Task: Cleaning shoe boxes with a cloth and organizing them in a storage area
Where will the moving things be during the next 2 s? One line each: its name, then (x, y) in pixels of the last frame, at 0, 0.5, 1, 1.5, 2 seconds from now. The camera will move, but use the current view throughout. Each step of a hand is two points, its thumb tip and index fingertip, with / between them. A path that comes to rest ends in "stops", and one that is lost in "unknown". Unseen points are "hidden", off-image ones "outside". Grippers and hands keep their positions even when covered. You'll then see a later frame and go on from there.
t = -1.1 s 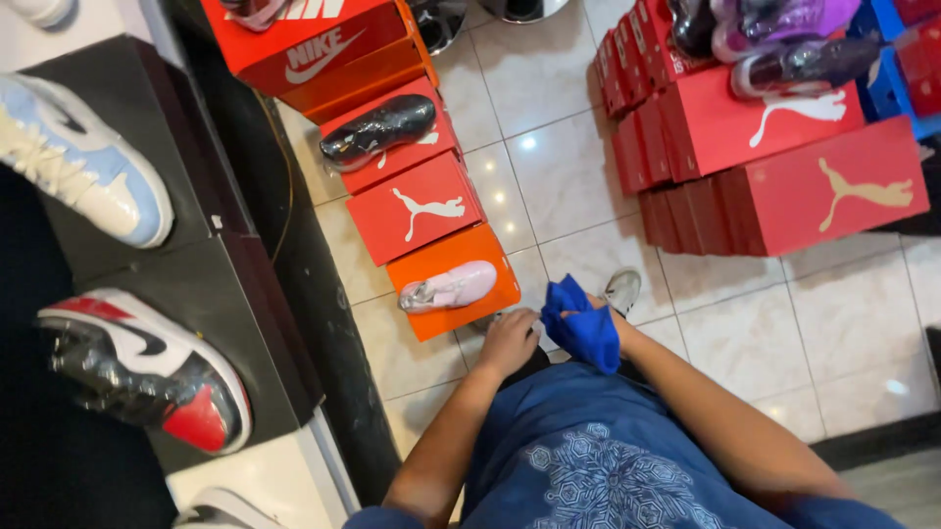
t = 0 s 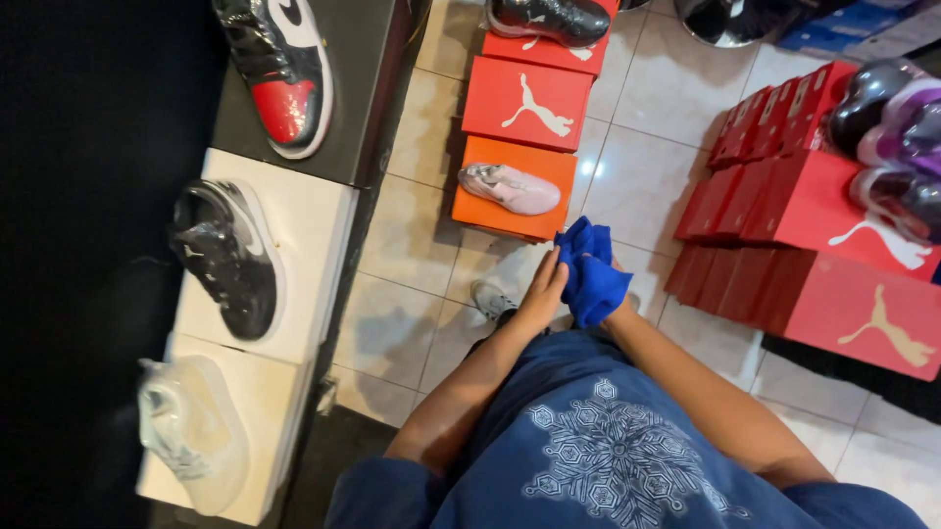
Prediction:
blue cleaning cloth: (591, 273) (578, 257) (579, 267) (549, 267) (568, 270)
left hand: (566, 259)/(559, 245) (452, 255)/(451, 240) (424, 282)/(427, 271) (437, 283)/(440, 273) (445, 277)/(449, 267)
right hand: (602, 240)/(571, 230) (580, 236)/(578, 223) (612, 253)/(605, 251) (572, 254)/(571, 250) (569, 254)/(570, 252)

